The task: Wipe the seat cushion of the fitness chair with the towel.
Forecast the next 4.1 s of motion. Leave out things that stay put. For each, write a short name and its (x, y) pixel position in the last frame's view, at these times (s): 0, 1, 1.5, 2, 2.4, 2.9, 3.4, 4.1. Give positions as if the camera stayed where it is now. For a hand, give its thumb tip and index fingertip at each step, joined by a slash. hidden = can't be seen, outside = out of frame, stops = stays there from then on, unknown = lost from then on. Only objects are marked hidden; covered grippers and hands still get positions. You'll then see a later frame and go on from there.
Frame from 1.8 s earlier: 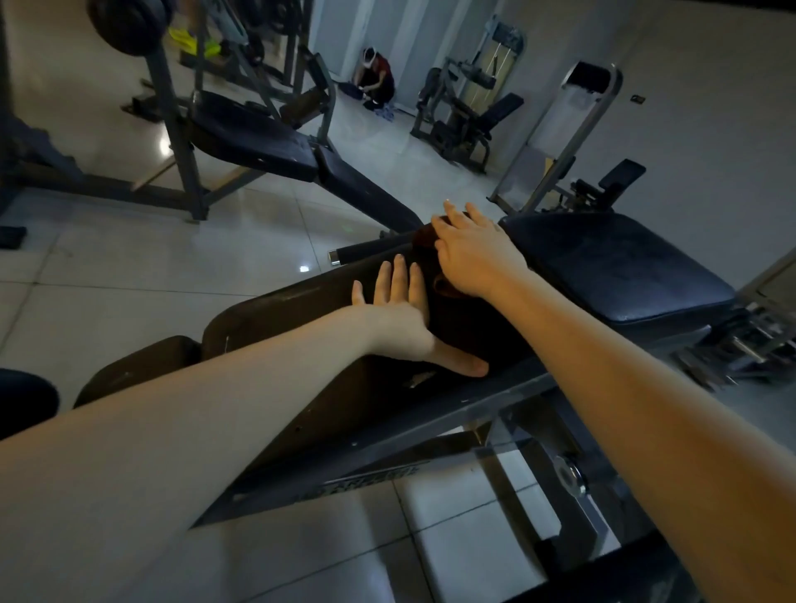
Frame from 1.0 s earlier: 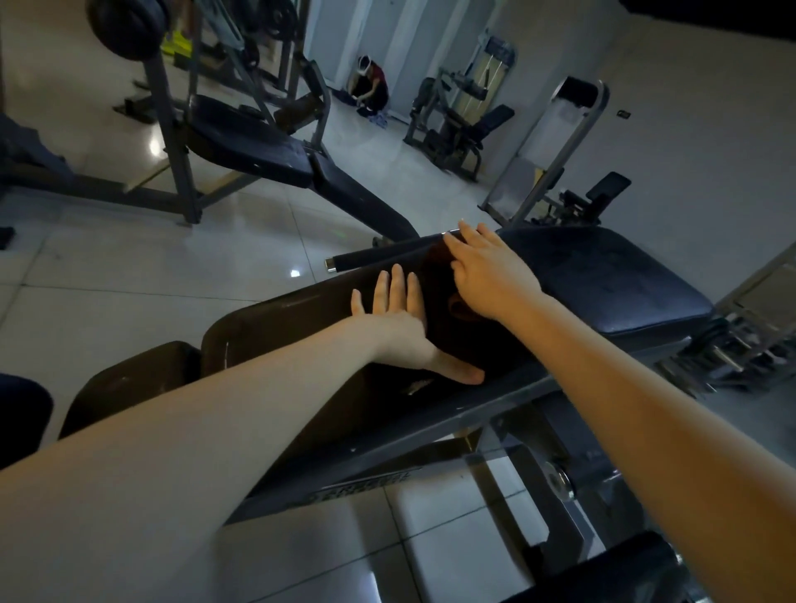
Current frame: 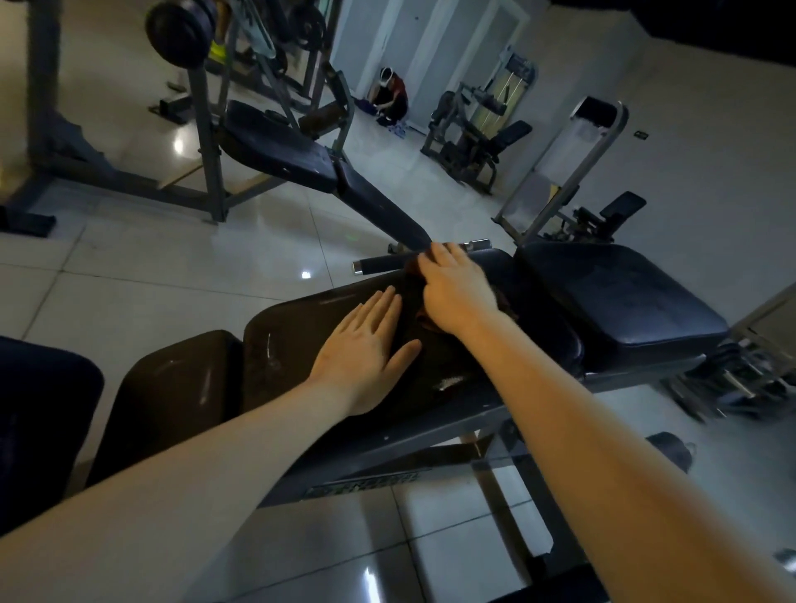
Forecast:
dark reddish-brown towel: (423, 271) (425, 326) (446, 286) (483, 327) (433, 285) (526, 329) (420, 324) (417, 348)
left hand: (417, 335)/(402, 287) (407, 331)/(384, 282) (406, 328)/(383, 281) (401, 329)/(371, 285) (400, 328)/(371, 286) (389, 325)/(370, 287) stops
right hand: (427, 278)/(421, 242) (419, 307)/(390, 277) (449, 271)/(425, 245) (492, 322)/(449, 296) (440, 274)/(428, 249) (534, 323)/(504, 289) (410, 373)/(388, 328) (388, 433)/(382, 380)

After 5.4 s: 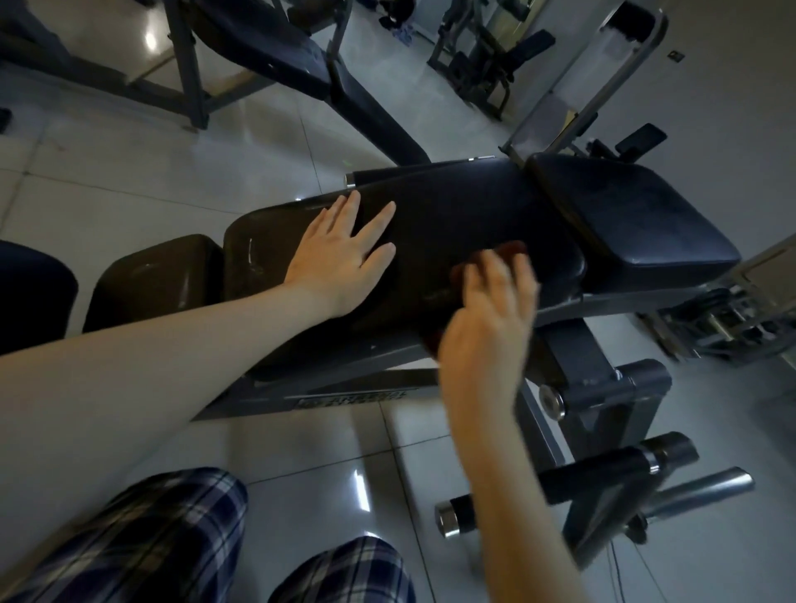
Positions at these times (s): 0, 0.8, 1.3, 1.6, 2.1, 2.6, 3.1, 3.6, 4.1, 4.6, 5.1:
dark reddish-brown towel: (479, 280) (446, 272) (533, 263) (404, 287) (507, 266) (518, 269) (462, 292) (457, 222) (465, 275) (473, 260) (457, 227)
left hand: (390, 237)/(390, 198) (385, 232)/(389, 197) (384, 231)/(388, 196) (382, 232)/(388, 196) (384, 231)/(388, 196) (382, 230)/(387, 197) (381, 230)/(385, 195) (377, 233)/(372, 193) stops
right hand: (475, 300)/(471, 275) (416, 316)/(419, 287) (541, 287)/(536, 264) (368, 346)/(367, 311) (491, 295)/(486, 276) (538, 265)/(526, 236) (425, 294)/(408, 249) (397, 197)/(388, 166) (416, 264)/(404, 212) (410, 248)/(395, 195) (387, 210)/(374, 181)

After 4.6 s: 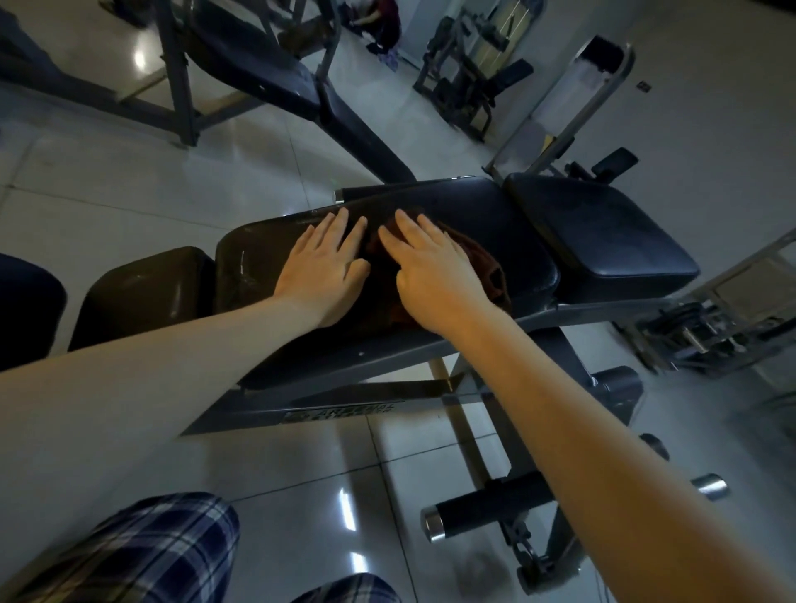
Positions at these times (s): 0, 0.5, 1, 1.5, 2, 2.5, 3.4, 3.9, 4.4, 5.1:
dark reddish-brown towel: (454, 274) (439, 243) (453, 268) (378, 231) (407, 299) (426, 296) (388, 271) (248, 252) (394, 253) (282, 268)
left hand: (363, 250)/(361, 210) (363, 252)/(358, 207) (370, 251)/(355, 210) (351, 313)/(337, 256) (353, 363)/(316, 266) (344, 355)/(312, 265) (347, 352)/(295, 263) (347, 353)/(293, 265) (350, 356)/(299, 262) (296, 371)/(231, 278)
right hand: (396, 262)/(381, 213) (373, 226)/(361, 200) (405, 270)/(384, 232) (331, 219)/(311, 199) (391, 283)/(352, 262) (390, 290)/(350, 265) (366, 265)/(322, 252) (258, 248)/(216, 240) (370, 245)/(324, 240) (252, 253)/(207, 248)

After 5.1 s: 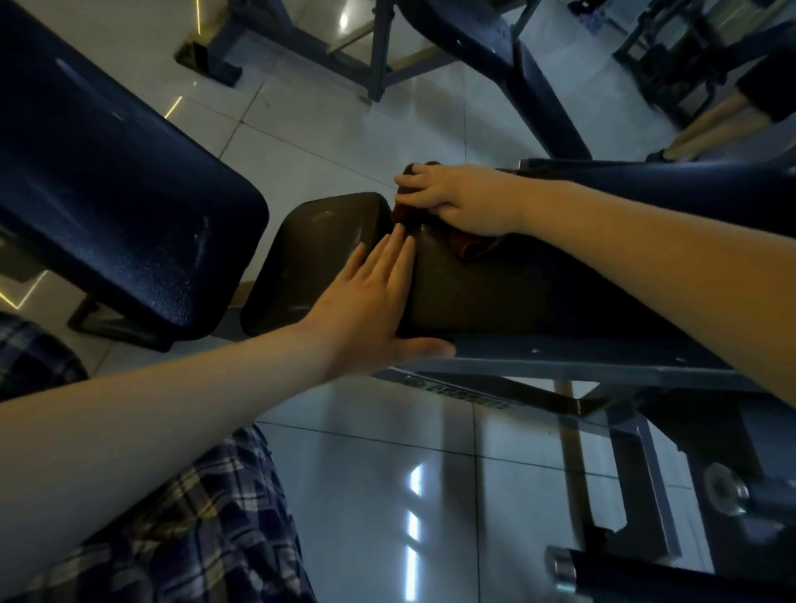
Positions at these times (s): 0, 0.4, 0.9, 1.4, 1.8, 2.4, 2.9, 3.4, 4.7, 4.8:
dark reddish-brown towel: (458, 230) (599, 267) (444, 230) (522, 261) (463, 218) (468, 232) (472, 305) (460, 217) (478, 303) (480, 280)
left hand: (458, 344)/(412, 228) (450, 345)/(408, 226) (447, 344)/(404, 229) (426, 341)/(388, 246) (427, 345)/(387, 237) (423, 340)/(377, 241) (414, 337)/(373, 239) (423, 338)/(375, 242) (417, 339)/(381, 242) (421, 339)/(385, 239)
right hand: (434, 207)/(392, 194) (569, 273)/(523, 257) (410, 205)/(372, 188) (471, 255)/(427, 224) (414, 210)/(381, 183) (411, 216)/(389, 191) (398, 323)/(386, 256) (401, 210)/(394, 174) (412, 300)/(409, 231) (412, 260)/(406, 205)

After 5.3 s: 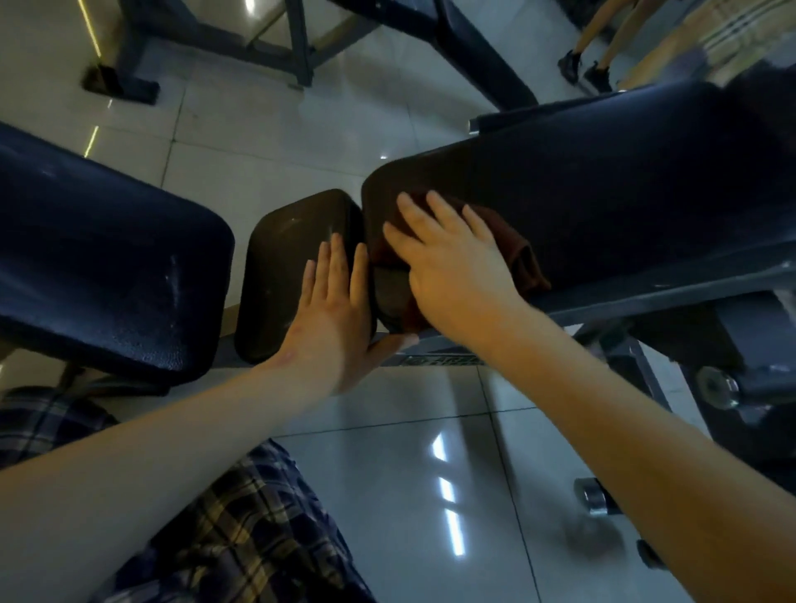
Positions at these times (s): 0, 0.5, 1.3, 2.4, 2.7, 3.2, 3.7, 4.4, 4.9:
dark reddish-brown towel: (473, 255) (643, 208) outside (716, 247) (638, 284) (680, 253) (536, 311) (555, 308) (574, 302)
left hand: (424, 331)/(359, 240) (453, 289)/(478, 216) (704, 239)/outside (714, 234)/(768, 196) (707, 235)/(751, 195) (710, 232)/(749, 195) (700, 233)/(742, 194) (675, 235)/(722, 197) (670, 238)/(724, 200)
right hand: (402, 266)/(381, 213) (674, 193)/(678, 146) outside (722, 244)/(767, 269) (623, 281)/(695, 292) (676, 256)/(730, 264) (523, 307)/(599, 308) (543, 302)/(606, 304) unknown

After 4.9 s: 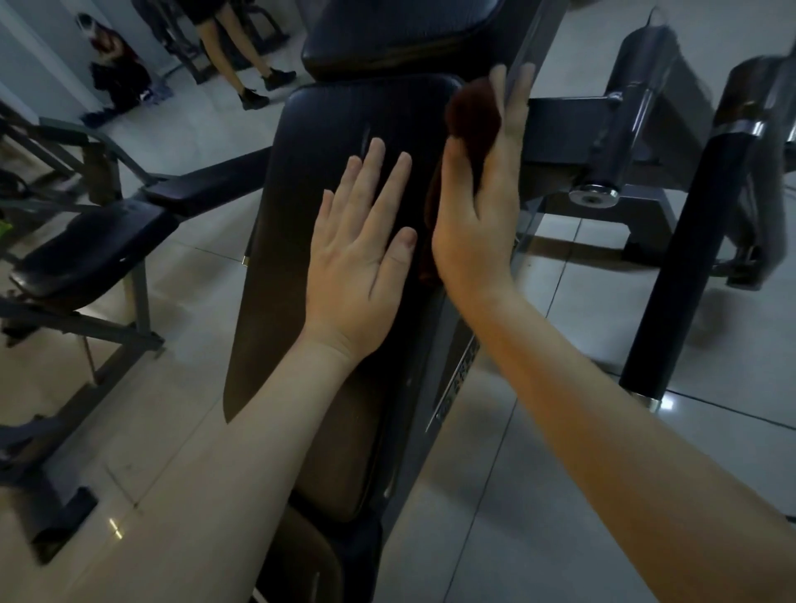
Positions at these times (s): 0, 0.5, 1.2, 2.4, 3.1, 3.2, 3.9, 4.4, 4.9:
dark reddish-brown towel: (422, 338) (421, 328) (438, 304) (464, 199) (419, 362) (426, 338) (426, 336) (488, 133) (401, 424)
left hand: (405, 224)/(396, 155) (412, 255)/(419, 181) (416, 252)/(414, 186) (408, 256)/(402, 193) (406, 256)/(401, 193) (406, 257)/(401, 194) (405, 257)/(401, 194) (405, 259)/(398, 196) (389, 332)/(379, 266)

